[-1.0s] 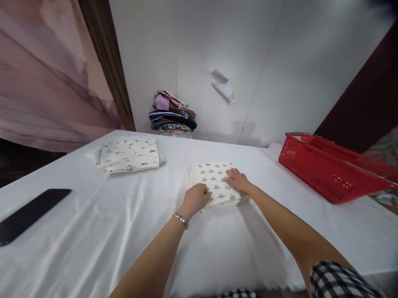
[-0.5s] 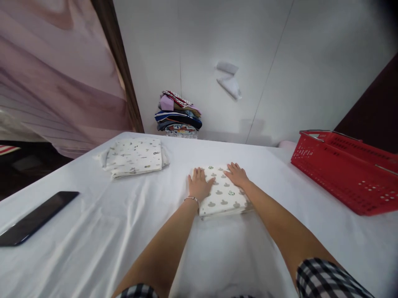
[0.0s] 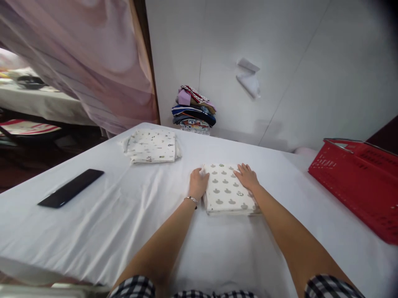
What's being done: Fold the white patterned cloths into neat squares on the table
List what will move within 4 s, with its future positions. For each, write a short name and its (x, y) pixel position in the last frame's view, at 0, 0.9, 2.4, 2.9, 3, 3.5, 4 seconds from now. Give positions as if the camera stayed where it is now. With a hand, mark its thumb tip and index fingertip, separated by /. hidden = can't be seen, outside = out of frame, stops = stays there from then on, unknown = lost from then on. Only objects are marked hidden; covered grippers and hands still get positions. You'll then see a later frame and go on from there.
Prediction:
left hand: (208, 174)/(203, 169) (206, 175)/(205, 177) (209, 174)/(207, 169) stops
right hand: (235, 171)/(238, 166) (214, 172)/(214, 166) (207, 165)/(207, 167) (206, 164)/(207, 167) (206, 164)/(206, 167) stops

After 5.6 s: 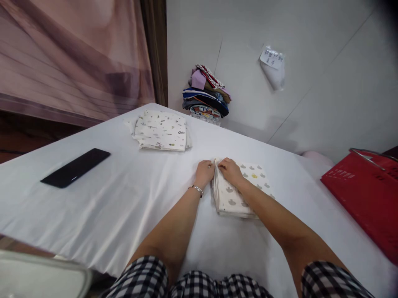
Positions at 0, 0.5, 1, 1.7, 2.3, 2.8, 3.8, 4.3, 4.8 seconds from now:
left hand: (213, 165)/(215, 167) (216, 163)/(216, 172) (218, 163)/(216, 173) (219, 168)/(216, 176) (218, 168)/(216, 171) (232, 177)/(229, 168) (232, 178)/(229, 167) (233, 175)/(228, 166) (237, 216)/(242, 198)
right hand: (220, 167)/(217, 168) (221, 175)/(220, 177) (222, 177)/(220, 179) (219, 193)/(215, 191) (207, 213)/(208, 196) (208, 233)/(202, 215) (256, 170)/(254, 167) (281, 195)/(275, 197) (270, 199)/(271, 198)

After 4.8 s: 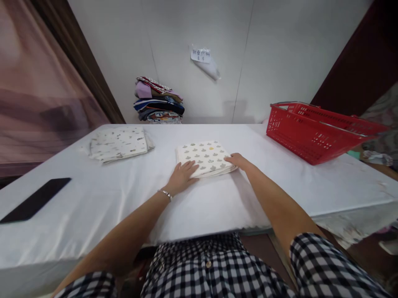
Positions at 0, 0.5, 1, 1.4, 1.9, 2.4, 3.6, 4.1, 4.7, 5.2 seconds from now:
folded white cloth with grey duck pattern: (205, 159) (203, 160) (204, 160) (203, 160) (204, 159) (202, 161) (203, 162) (207, 163) (211, 164) (207, 164)
left hand: (198, 180)/(200, 166) (194, 181)/(196, 169) (193, 176)/(196, 170) (189, 175)/(194, 171) (190, 178)/(194, 170) (194, 178)/(199, 171) (197, 171)/(194, 163) (186, 166)/(183, 162) (186, 166)/(184, 162) (184, 168)/(185, 165)
right hand: (224, 160)/(227, 160) (225, 164)/(224, 156) (216, 174)/(213, 171) (214, 174)/(213, 173) (215, 175)/(210, 172) (212, 175)/(208, 170) (220, 163)/(221, 159) (221, 154)/(228, 153) (226, 158)/(231, 154) (200, 160)/(201, 154)

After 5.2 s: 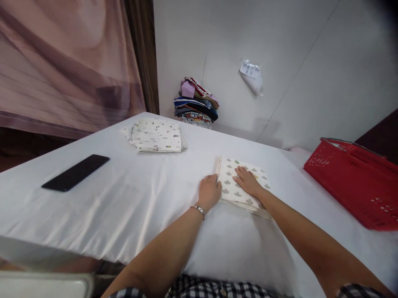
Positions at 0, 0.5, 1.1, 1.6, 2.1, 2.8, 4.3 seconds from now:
folded white cloth with grey duck pattern: (242, 185) (241, 185) (241, 186) (241, 186) (241, 185) (237, 177) (243, 172)
left hand: (219, 183)/(219, 178) (217, 182)/(219, 180) (217, 182)/(220, 178) (218, 183)/(219, 177) (218, 182)/(219, 177) (213, 179)/(210, 168) (215, 171)/(212, 169)
right hand: (234, 177)/(235, 170) (225, 166)/(224, 161) (224, 160)/(221, 157) (224, 161)/(220, 159) (224, 162)/(224, 162) (228, 149)/(228, 145) (223, 166)/(218, 160)

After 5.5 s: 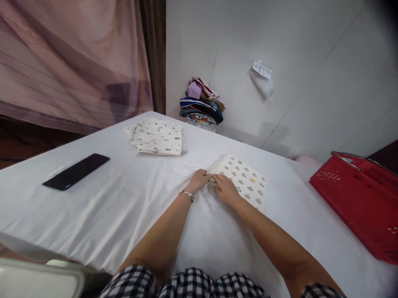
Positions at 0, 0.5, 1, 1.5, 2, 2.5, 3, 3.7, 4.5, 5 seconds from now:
folded white cloth with grey duck pattern: (239, 182) (237, 184) (238, 182) (237, 182) (238, 181) (239, 184) (259, 204) (263, 208) (268, 209) (269, 205)
left hand: (211, 175)/(209, 181) (209, 175)/(209, 178) (209, 174)/(209, 179) (210, 172)/(209, 173) (224, 183)/(225, 177) (217, 175)/(217, 170) (223, 183)/(217, 192) (223, 180)/(219, 187) (222, 180)/(223, 177) (231, 182)/(236, 176)
right hand: (216, 187)/(210, 177) (251, 222)/(248, 205) (237, 210)/(238, 193) (232, 211)/(235, 195) (237, 209)/(238, 194) (258, 192)/(268, 191) (282, 205)/(287, 194) (228, 192)/(232, 178) (234, 205)/(236, 191) (232, 213)/(233, 196)

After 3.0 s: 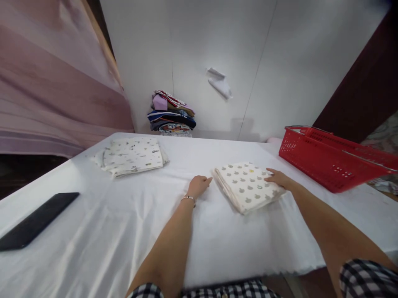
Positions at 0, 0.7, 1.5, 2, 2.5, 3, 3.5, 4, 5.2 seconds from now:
left hand: (211, 177)/(208, 188) (209, 175)/(208, 183) (209, 176)/(209, 173) (217, 175)/(220, 169) (217, 176)/(219, 170) (216, 174)/(219, 170) (215, 173)/(219, 167) (229, 176)/(229, 171) (221, 171)/(214, 165)
right hand: (263, 179)/(265, 170) (217, 184)/(217, 172) (226, 194)/(224, 181) (225, 201)/(222, 187) (229, 199)/(225, 189) (229, 198)/(225, 194) (226, 200)/(225, 196) (226, 209)/(225, 206) (267, 178)/(268, 179)

